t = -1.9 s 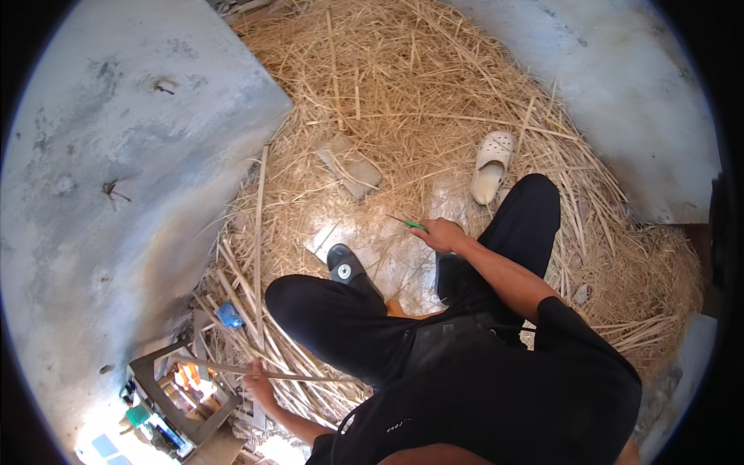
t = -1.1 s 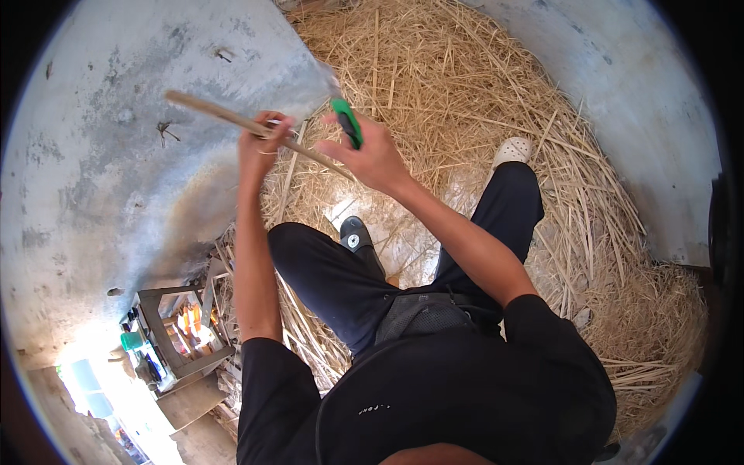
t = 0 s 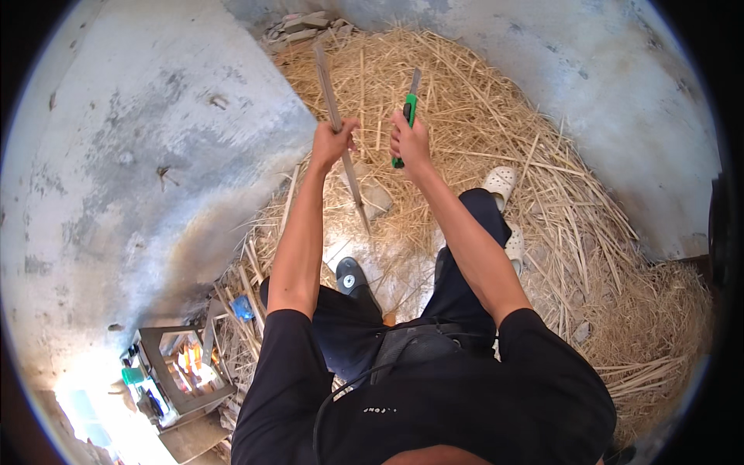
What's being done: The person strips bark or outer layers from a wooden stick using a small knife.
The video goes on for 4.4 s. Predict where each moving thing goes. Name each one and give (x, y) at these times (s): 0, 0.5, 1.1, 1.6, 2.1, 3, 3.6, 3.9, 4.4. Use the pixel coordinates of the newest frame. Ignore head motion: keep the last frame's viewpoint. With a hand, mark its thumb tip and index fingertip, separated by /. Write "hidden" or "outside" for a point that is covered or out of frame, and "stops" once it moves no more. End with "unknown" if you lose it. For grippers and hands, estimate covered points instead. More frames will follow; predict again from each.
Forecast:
flat wooden stick: (342, 142) (305, 152) (325, 201) (305, 209) (300, 229) (308, 247) (316, 240) (318, 239) (326, 230)
green utility knife: (409, 109) (403, 176) (363, 221) (394, 205) (371, 227) (379, 227) (373, 215) (387, 215) (393, 212)
left hand: (358, 119)/(357, 122) (243, 127)/(271, 146) (259, 223)/(297, 224) (202, 252)/(254, 232) (190, 272)/(235, 263) (230, 241)/(266, 259) (277, 250)/(294, 268) (284, 262)/(295, 279) (305, 279)/(311, 293)
right hand: (395, 111)/(392, 119) (403, 184)/(402, 188) (364, 228)/(372, 229) (396, 211)/(401, 217) (370, 233)/(380, 231) (379, 218)/(381, 228) (373, 222)/(379, 226) (387, 221)/(394, 221) (391, 219)/(399, 219)

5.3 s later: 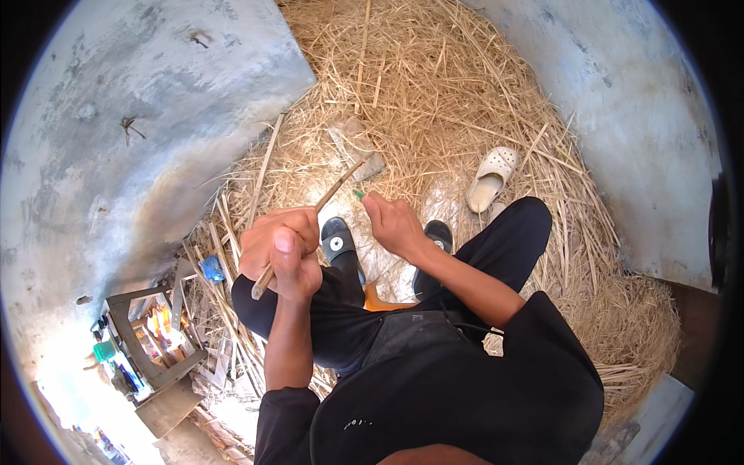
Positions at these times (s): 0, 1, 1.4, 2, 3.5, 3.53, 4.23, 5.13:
flat wooden stick: (323, 201) (318, 228) (330, 230) (332, 230) (332, 212) (324, 211) (342, 219) (333, 210)
green utility knife: (359, 194) (371, 182) (375, 178) (366, 194) (391, 184) (388, 181) (372, 178) (371, 160)
left hand: (282, 231)/(296, 256) (270, 241)/(291, 261) (327, 278)/(310, 285) (338, 284)/(312, 288) (356, 267)/(331, 276) (341, 266)/(319, 275) (372, 286)/(332, 285) (342, 258)/(317, 262)
right hand: (371, 197)/(374, 203) (371, 183)/(377, 193) (381, 187)/(382, 194) (373, 200)/(376, 212) (395, 187)/(400, 199) (392, 189)/(396, 200) (374, 176)/(385, 186) (376, 168)/(385, 175)

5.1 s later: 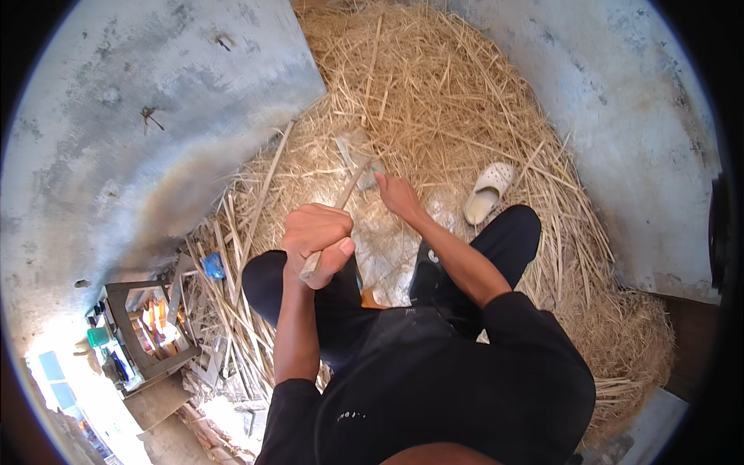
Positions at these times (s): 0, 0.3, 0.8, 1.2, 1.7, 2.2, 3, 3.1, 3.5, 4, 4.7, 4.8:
green utility knife: (375, 170) (358, 205) (369, 197) (354, 193) (378, 200) (362, 196) (359, 197) (361, 200) (386, 196) (385, 193) (371, 178) (401, 195)
left hand: (349, 241)/(325, 247) (326, 235)/(309, 242) (355, 251)/(323, 255) (327, 252)/(306, 259) (333, 250)/(313, 256) (339, 258)/(313, 261) (336, 254)/(314, 256) (330, 257)/(310, 260) (332, 254)/(312, 255) (348, 264)/(320, 262) (327, 255)/(306, 260) (331, 255)/(310, 260)
right hand: (380, 177)/(388, 185) (359, 216)/(364, 213) (373, 201)/(378, 202) (357, 202)/(364, 202) (384, 208)/(387, 213) (368, 202)/(370, 210) (366, 204)/(371, 212) (363, 209)/(369, 215) (387, 198)/(394, 206) (385, 197)/(392, 205) (374, 187)/(382, 195) (387, 190)/(394, 198)

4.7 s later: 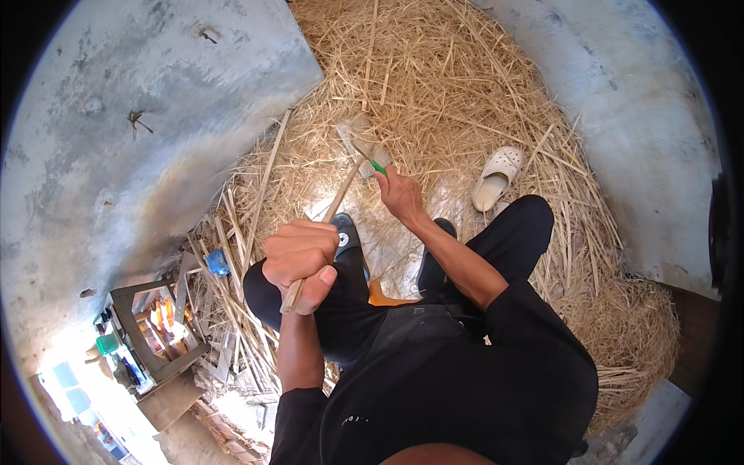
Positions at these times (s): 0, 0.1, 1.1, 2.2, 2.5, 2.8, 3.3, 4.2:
flat wooden stick: (332, 209) (340, 207) (334, 216) (331, 222) (322, 225) (340, 224) (334, 218) (321, 213)
green utility knife: (377, 166) (408, 182) (367, 193) (369, 191) (367, 176) (398, 184) (388, 189) (370, 176)
left hand: (332, 273)/(309, 273) (337, 273)/(314, 272) (339, 275)/(318, 274) (341, 272)/(315, 270) (322, 263)/(305, 265) (354, 272)/(328, 271) (348, 269)/(323, 273) (310, 242)/(311, 255)
right hand: (380, 176)/(388, 184) (393, 177)/(401, 185) (373, 202)/(381, 206) (370, 199)/(376, 205) (369, 188)/(378, 188) (402, 196)/(405, 196) (391, 194)/(398, 197) (369, 186)/(376, 188)

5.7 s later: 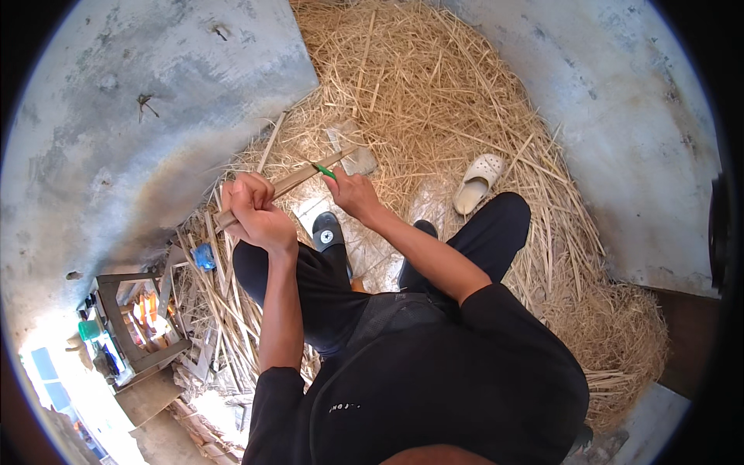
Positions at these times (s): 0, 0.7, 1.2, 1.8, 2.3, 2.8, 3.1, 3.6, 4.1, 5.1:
flat wooden stick: (286, 185) (314, 195) (325, 182) (325, 179) (327, 183) (316, 189) (319, 192) (329, 186) (328, 188) (318, 179)
green utility knife: (325, 171) (343, 183) (349, 180) (367, 168) (364, 168) (339, 190) (371, 178) (358, 179) (364, 173) (365, 169)
left hand: (238, 185)/(257, 208) (280, 196)/(294, 215) (301, 196)/(310, 212) (300, 201)/(310, 214) (303, 199)/(312, 214) (292, 208)/(299, 222) (292, 209)/(297, 223) (311, 210)/(313, 224) (314, 214)/(313, 226) (310, 212)/(306, 228)
right hand: (330, 183)/(342, 184) (340, 189)/(351, 194) (356, 185)/(364, 190) (367, 172)/(377, 179) (360, 168)/(370, 177) (341, 196)/(350, 199) (366, 189)/(374, 191) (355, 187)/(364, 192) (363, 176)/(371, 182) (365, 174)/(373, 185)

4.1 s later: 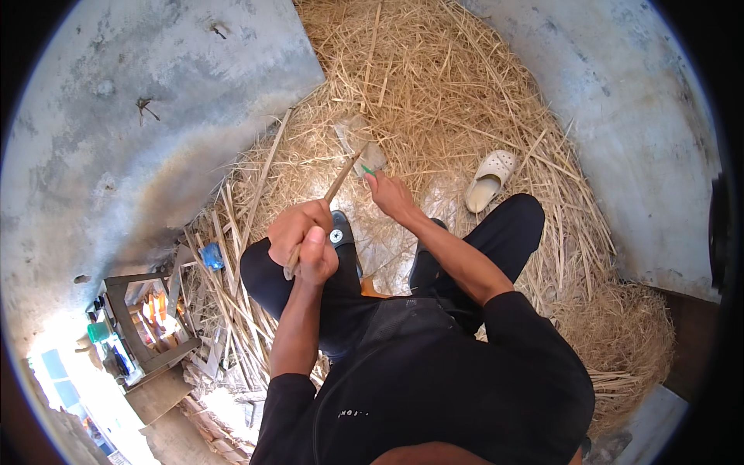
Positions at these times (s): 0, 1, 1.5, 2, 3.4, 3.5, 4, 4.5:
green utility knife: (369, 170) (370, 165) (352, 173) (366, 180) (360, 182) (354, 189) (352, 178) (351, 160)
left hand: (315, 225)/(315, 235) (310, 223)/(307, 237) (311, 234)/(304, 242) (329, 236)/(314, 244) (320, 229)/(309, 238) (324, 227)/(311, 237) (321, 223)/(314, 236) (321, 230)/(309, 240)
right hand: (367, 173)/(376, 178) (370, 170)/(378, 181) (356, 182)/(366, 191) (364, 185)/(374, 193) (366, 187)/(372, 198) (356, 190)/(364, 201) (354, 184)/(361, 191) (350, 166)/(359, 173)

